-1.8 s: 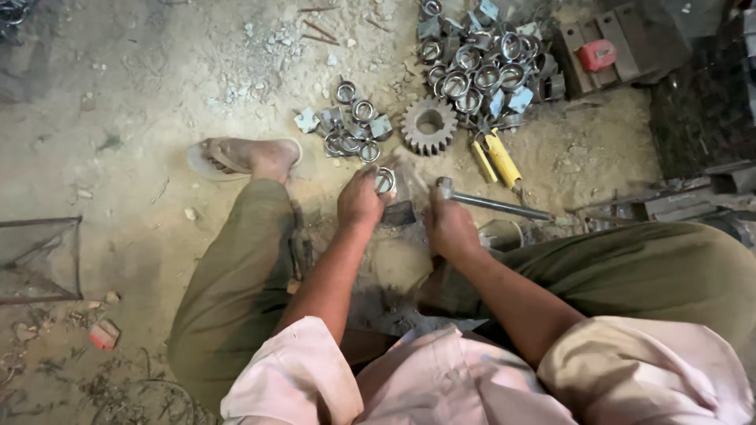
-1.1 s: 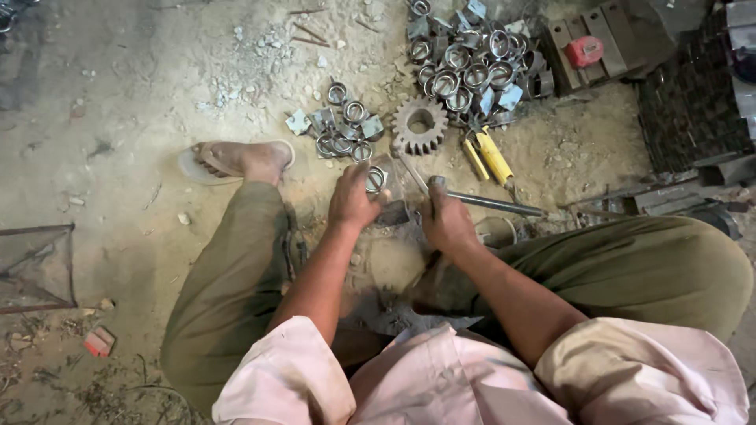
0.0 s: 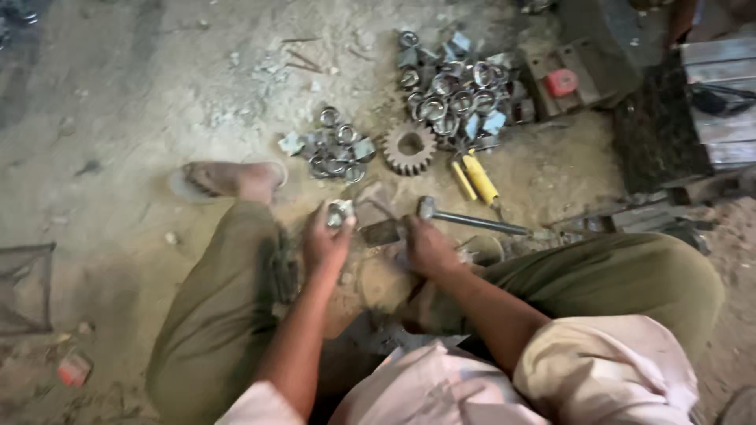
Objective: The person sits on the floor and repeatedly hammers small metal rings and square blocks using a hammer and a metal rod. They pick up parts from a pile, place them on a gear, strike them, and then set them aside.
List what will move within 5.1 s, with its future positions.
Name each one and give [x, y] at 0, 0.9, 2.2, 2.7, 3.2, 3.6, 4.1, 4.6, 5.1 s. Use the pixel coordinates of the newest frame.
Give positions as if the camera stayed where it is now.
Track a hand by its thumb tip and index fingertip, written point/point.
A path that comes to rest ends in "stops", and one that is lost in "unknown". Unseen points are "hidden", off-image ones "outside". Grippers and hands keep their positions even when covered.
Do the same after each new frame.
small hammer with thin metal handle: [387, 213] [362, 229] [363, 210] [364, 212] [364, 200] [381, 198] [385, 196] [390, 183] [392, 200]
metal ring with square plate: [339, 214] [380, 245] hidden hidden hidden hidden hidden hidden hidden
metal ring with square plate: [317, 141] [317, 141] [306, 144] [296, 149] [318, 193] [350, 211] [360, 205] [359, 199] [355, 201]
left hand: [353, 220]/[335, 203] [373, 267]/[346, 214] [317, 151]/[303, 152] [294, 151]/[290, 157] [292, 194]/[297, 203] [327, 204]/[324, 209] [364, 218]/[352, 190] [363, 211]/[348, 183] [361, 212]/[345, 183]
right hand: [408, 247]/[410, 224] [388, 234]/[384, 235] [380, 241]/[385, 236] [385, 244]/[388, 240] [384, 212]/[391, 214] [402, 217]/[406, 213] [401, 217]/[400, 201] [403, 217]/[402, 195] [404, 223]/[404, 202]

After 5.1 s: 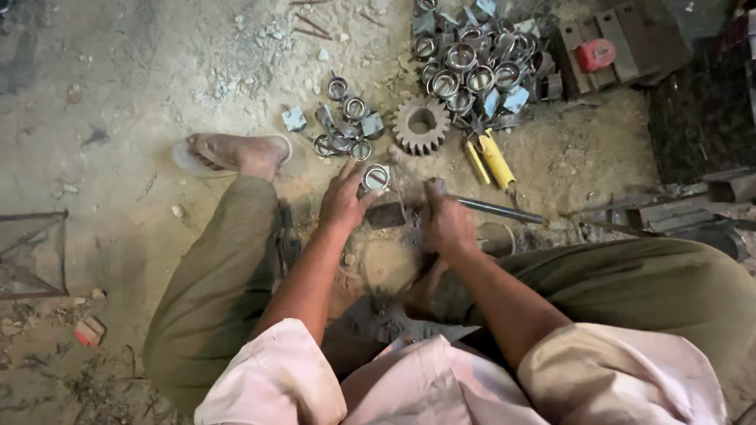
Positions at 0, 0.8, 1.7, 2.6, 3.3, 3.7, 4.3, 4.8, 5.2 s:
small hammer with thin metal handle: [413, 181] [427, 162] [417, 166] [424, 173] [416, 190] [416, 192] [408, 181] [412, 183] [403, 188]
metal ring with square plate: [376, 178] [373, 174] [378, 168] [373, 171] [375, 170] [373, 175] [373, 176] [370, 177] [350, 191]
left hand: [380, 191]/[365, 158] [381, 189]/[355, 173] [386, 185]/[374, 167] [384, 188]/[371, 158] [389, 189]/[376, 162] [388, 186]/[369, 160] [382, 193]/[364, 165] [376, 195]/[360, 173] [361, 208]/[344, 185]
right hand: [427, 205]/[428, 182] [434, 185]/[437, 172] [426, 198]/[429, 175] [431, 193]/[431, 187] [426, 203]/[429, 183] [425, 206]/[429, 195] [423, 198]/[425, 184] [425, 204]/[427, 193] [420, 209]/[413, 192]

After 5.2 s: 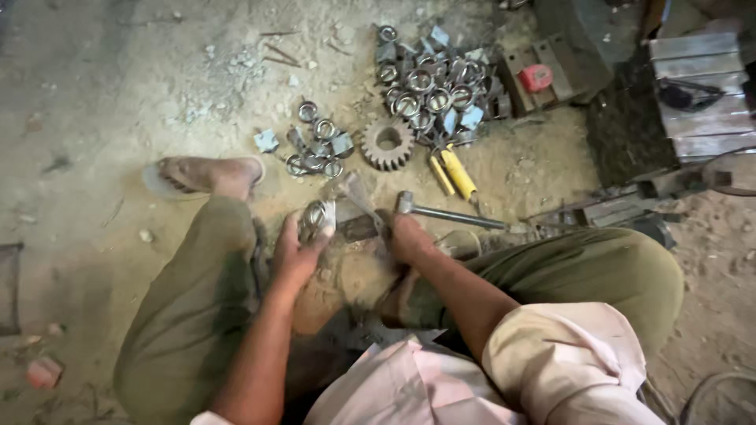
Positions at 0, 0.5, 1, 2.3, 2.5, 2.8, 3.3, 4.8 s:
small hammer with thin metal handle: [369, 209] [349, 207] [349, 207] [348, 197] [349, 198] [350, 200] [366, 200] [368, 189]
metal ring with square plate: [318, 217] [376, 231] hidden [432, 62] stops
metal ring with square plate: [267, 141] [267, 141] [267, 141] [264, 143] [262, 138] [262, 141] [325, 198] [336, 195]
left hand: [330, 231]/[311, 210] [363, 246]/[351, 209] [350, 232]/[337, 202] [264, 150]/[261, 132] [259, 142]/[255, 126] [250, 140]/[252, 131] [319, 212]/[317, 196] [344, 209]/[331, 175]
right hand: [386, 229]/[379, 214] [375, 216]/[374, 222] [380, 176]/[382, 173] [368, 235]/[374, 234] [372, 236]/[378, 236] [374, 237]/[375, 226] [389, 219]/[397, 221] [386, 213]/[388, 202]

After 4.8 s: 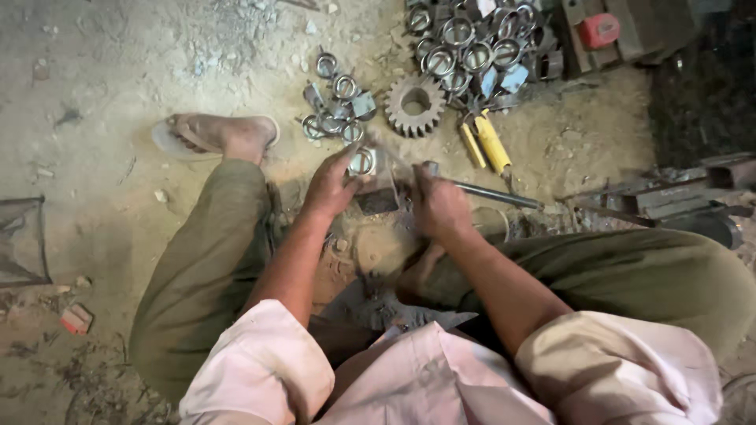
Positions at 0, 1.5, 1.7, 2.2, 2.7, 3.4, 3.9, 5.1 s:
small hammer with thin metal handle: [399, 162] [407, 171] [408, 168] [415, 160] [404, 171] [403, 166] [411, 157] [404, 169]
right hand: [415, 186]/[418, 173] [424, 194]/[427, 175] [423, 193]/[425, 185] [427, 183]/[433, 177] [422, 187]/[426, 175] [423, 191]/[431, 179] [423, 180]/[433, 178] [422, 199]/[428, 194]

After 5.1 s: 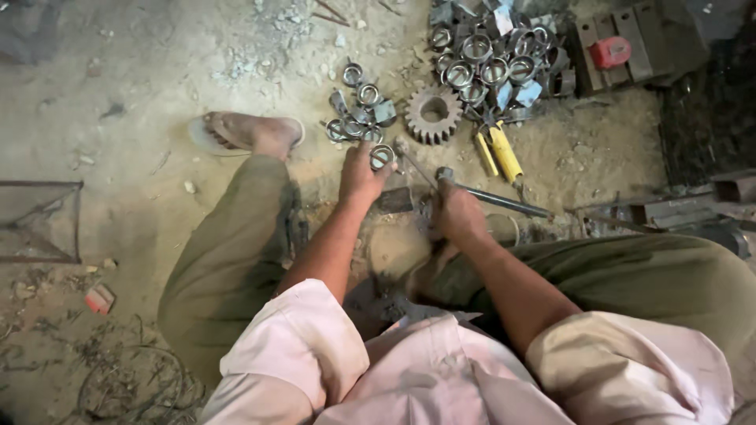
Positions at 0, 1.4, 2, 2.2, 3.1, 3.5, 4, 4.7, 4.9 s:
small hammer with thin metal handle: [419, 170] [407, 201] [407, 201] [407, 192] [405, 190] [404, 178] [422, 167] [429, 149] [414, 167]
metal ring with square plate: [382, 157] [424, 189] hidden hidden hidden hidden hidden hidden hidden
metal ring with square plate: [360, 114] [360, 114] [360, 114] [360, 114] [349, 97] [349, 126] [373, 154] [385, 157] [381, 157]
left hand: [391, 166]/[371, 143] [398, 220]/[383, 174] [384, 193]/[375, 174] [354, 154]/[347, 143] [337, 92]/[338, 87] [339, 125]/[336, 122] [379, 166]/[360, 139] [396, 168]/[375, 146] [395, 170]/[377, 146]
right hand: [436, 200]/[442, 196] [428, 185]/[431, 194] [415, 183]/[424, 179] [410, 198]/[426, 189] [405, 213]/[411, 214] [421, 198]/[420, 205] [434, 193]/[440, 192] [439, 187]/[443, 162] [430, 199]/[432, 180]

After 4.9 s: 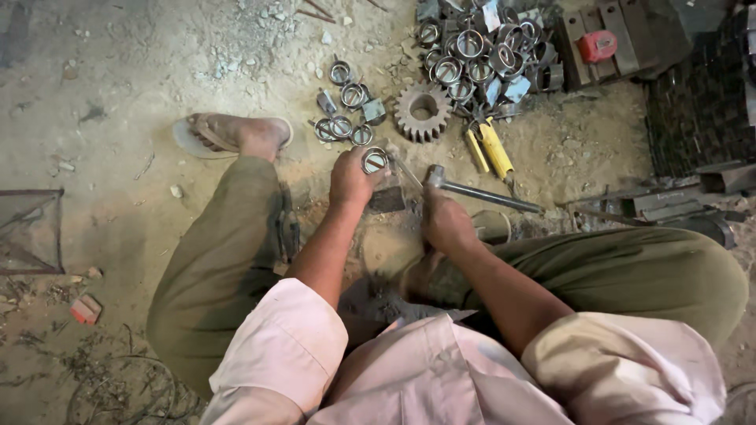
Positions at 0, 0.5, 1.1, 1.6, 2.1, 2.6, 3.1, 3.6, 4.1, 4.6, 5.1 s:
small hammer with thin metal handle: [409, 172] [412, 157] [418, 168] [418, 169] [418, 160] [420, 156] [418, 155] [412, 177] [411, 162] [400, 176] [404, 168]
left hand: [389, 174]/[369, 150] [386, 176]/[370, 153] [384, 181]/[365, 146] [385, 180]/[372, 147] [384, 182]/[363, 134] [382, 177]/[358, 144] [388, 174]/[364, 147] [384, 175]/[366, 149] [373, 183]/[371, 135] [380, 183]/[364, 154] [383, 182]/[362, 152]
right hand: [426, 203]/[427, 183] [426, 201]/[431, 177] [429, 196]/[431, 176] [430, 198]/[432, 182] [427, 196]/[433, 180] [429, 186]/[435, 177] [426, 191]/[430, 183] [427, 199]/[428, 193] [428, 191]/[434, 185] [417, 196]/[418, 189] [420, 190]/[424, 183]

